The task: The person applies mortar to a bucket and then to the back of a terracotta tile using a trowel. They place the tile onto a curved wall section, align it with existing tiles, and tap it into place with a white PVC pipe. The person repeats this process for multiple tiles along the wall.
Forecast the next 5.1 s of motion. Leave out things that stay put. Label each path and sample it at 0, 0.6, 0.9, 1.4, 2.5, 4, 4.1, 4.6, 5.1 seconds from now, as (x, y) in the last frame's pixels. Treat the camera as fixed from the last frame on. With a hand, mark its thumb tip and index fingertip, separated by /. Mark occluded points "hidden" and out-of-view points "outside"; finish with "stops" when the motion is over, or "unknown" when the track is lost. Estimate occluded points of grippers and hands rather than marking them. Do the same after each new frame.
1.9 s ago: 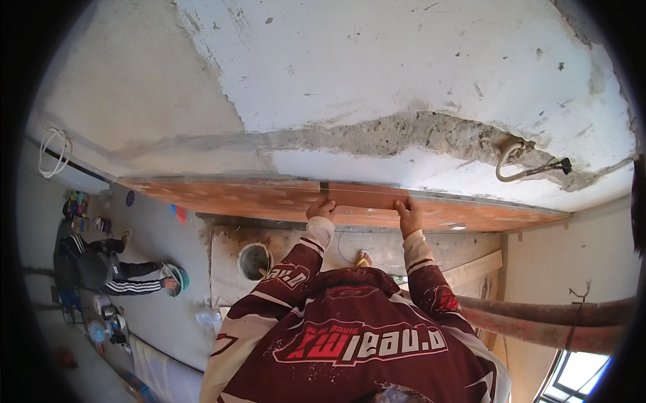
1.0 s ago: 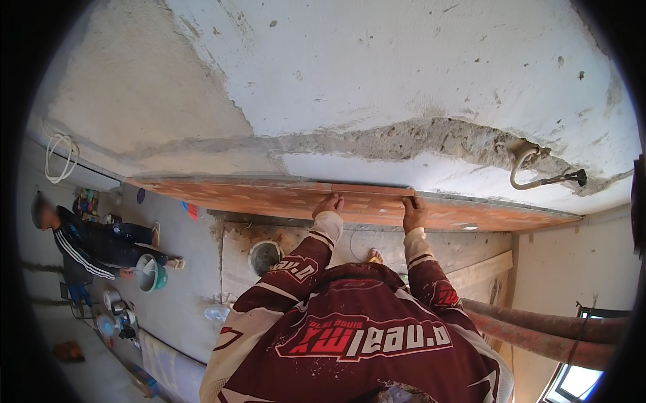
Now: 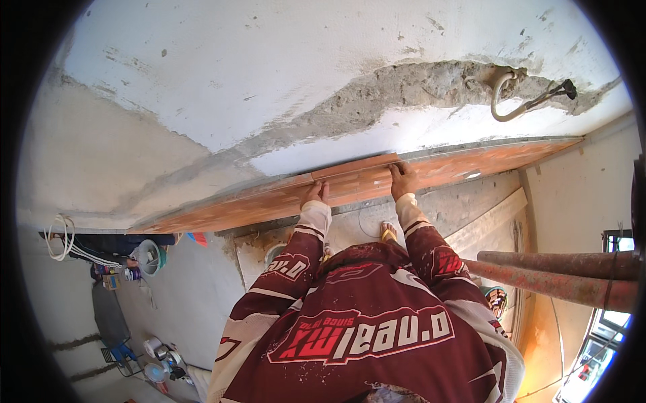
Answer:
long terracotta tile: (355, 167) (352, 167) (352, 167) (353, 168) (356, 167) (315, 281) (298, 291) (300, 326) (315, 340)
left hand: (315, 183)/(317, 181) (312, 181)/(314, 182) (311, 181)/(314, 182) (311, 180)/(314, 181) (314, 182)/(315, 181) (303, 307)/(305, 297) (291, 315)/(292, 302) (296, 341)/(300, 335) (308, 359)/(315, 353)
right hand: (392, 164)/(393, 162) (392, 166)/(392, 163) (392, 166)/(393, 163) (393, 166)/(394, 164) (392, 165)/(395, 158) (328, 250)/(318, 251) (310, 265)/(297, 268) (341, 306)/(349, 303) (370, 318)/(370, 319)

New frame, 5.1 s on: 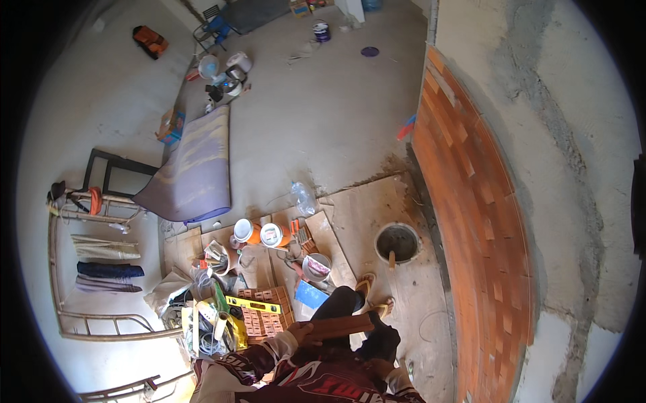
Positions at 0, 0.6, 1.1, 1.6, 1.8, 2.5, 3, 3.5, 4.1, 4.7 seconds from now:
long terracotta tile: (338, 326) (340, 263) (368, 225) (369, 228) (368, 230) (372, 231) (374, 229) (374, 227) (381, 226) (389, 233)
wooden-handled trowel: (392, 255) (392, 255) (400, 250) (407, 244) (407, 250) (399, 254) (396, 255) (395, 257) (405, 253) (396, 251)
left hand: (312, 322)/(318, 324) (335, 266)/(336, 268) (360, 229)/(359, 230) (360, 231)/(361, 232) (359, 231)/(360, 231) (363, 228)/(365, 229) (365, 227)/(367, 229) (363, 226)/(366, 227) (372, 228)/(374, 228) (384, 235)/(385, 236)
right hand: (365, 369)/(362, 366) (387, 271)/(401, 265) (400, 258)/(405, 255) (412, 249)/(413, 248) (414, 254)/(416, 252) (406, 260)/(410, 259) (403, 262)/(407, 261) (403, 265)/(405, 259) (406, 272)/(413, 266) (391, 266)/(397, 262)

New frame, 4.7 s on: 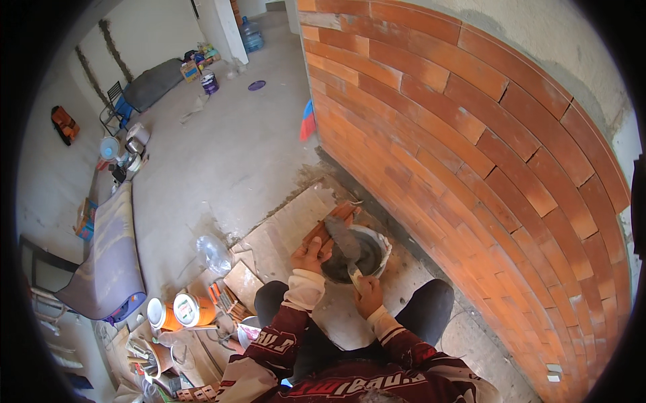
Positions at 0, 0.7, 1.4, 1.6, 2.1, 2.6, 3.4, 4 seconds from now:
long terracotta tile: (325, 233) (323, 251) (295, 276) (293, 278) (291, 277) (293, 276) (316, 247) (315, 251)
wooden-handled trowel: (350, 260) (360, 286) (364, 251) (361, 264) (362, 259) (358, 273) (357, 270) (367, 295)
left hand: (318, 238)/(321, 240) (303, 265)/(307, 262) (281, 288)/(283, 283) (279, 291)/(280, 285) (275, 290)/(278, 285) (278, 288)/(281, 284) (302, 263)/(305, 260) (304, 268)/(306, 264)
right hand: (356, 290)/(361, 278) (359, 310)/(370, 296) (373, 261)/(376, 257) (372, 270)/(377, 265) (370, 266)/(378, 260) (370, 277)/(371, 281) (358, 292)/(366, 279) (374, 316)/(378, 301)

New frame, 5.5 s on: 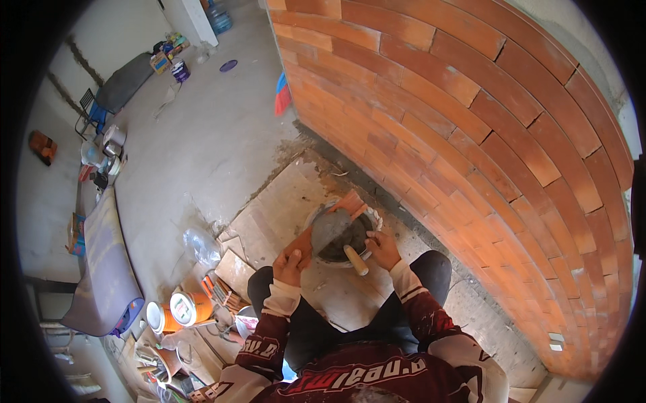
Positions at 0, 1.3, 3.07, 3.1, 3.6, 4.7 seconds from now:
left hand: (297, 251)/(301, 241) (320, 289)/(311, 275) (113, 200)/(119, 204) (114, 195)/(120, 198) (105, 171)/(108, 178) (92, 171)/(91, 172)
right hand: (368, 242)/(367, 236) (386, 299)/(387, 291) (171, 83)/(175, 85) (162, 80)/(166, 83) (153, 95)/(160, 94) (135, 94)/(140, 93)

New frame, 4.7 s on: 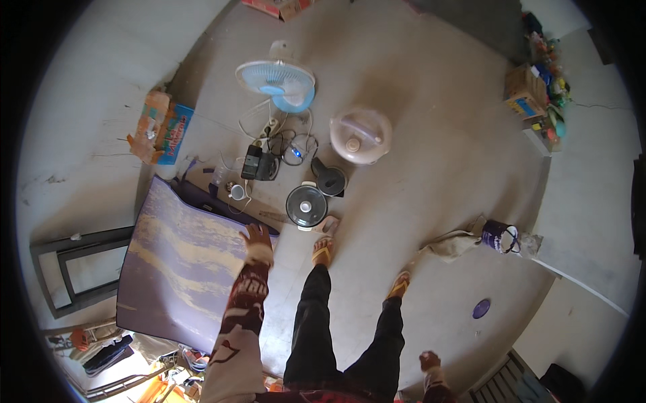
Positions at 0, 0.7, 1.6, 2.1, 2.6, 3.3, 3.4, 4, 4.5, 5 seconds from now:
left hand: (263, 239)/(260, 224) (244, 189)/(242, 170) (305, 306)/(296, 297) (300, 280)/(296, 267) (372, 386)/(375, 380) outside outside outside outside outside
right hand: (418, 356)/(422, 353) (378, 351)/(381, 349) (359, 350)/(362, 347) (335, 376)/(336, 373) outside outside outside outside outside outside

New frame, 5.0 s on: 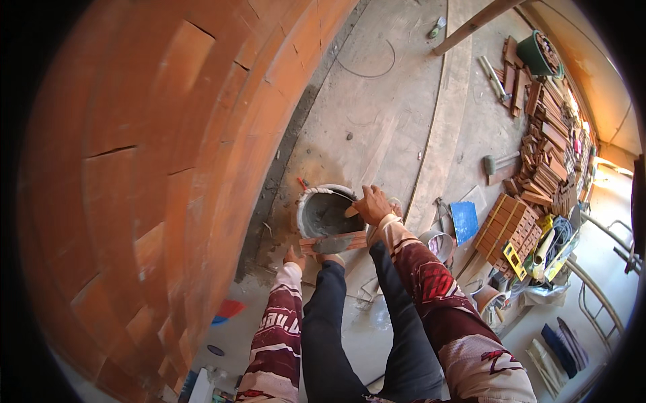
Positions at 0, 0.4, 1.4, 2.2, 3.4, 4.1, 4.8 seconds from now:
long terracotta tile: (333, 244) (327, 248) (284, 291) outside hidden hidden outside
wooden-handled trowel: (349, 213) (342, 234) (346, 307) (482, 339) (512, 324) hidden (399, 287)
left hand: (306, 256)/(293, 246) (307, 256)/(307, 254) (267, 292)/(264, 288) (291, 397)/(304, 392) outside outside outside/(240, 401)
right hand: (357, 201)/(362, 192) (350, 241)/(351, 238) (388, 326)/(375, 331) (475, 391)/(445, 390) (478, 368)/(516, 350) unknown

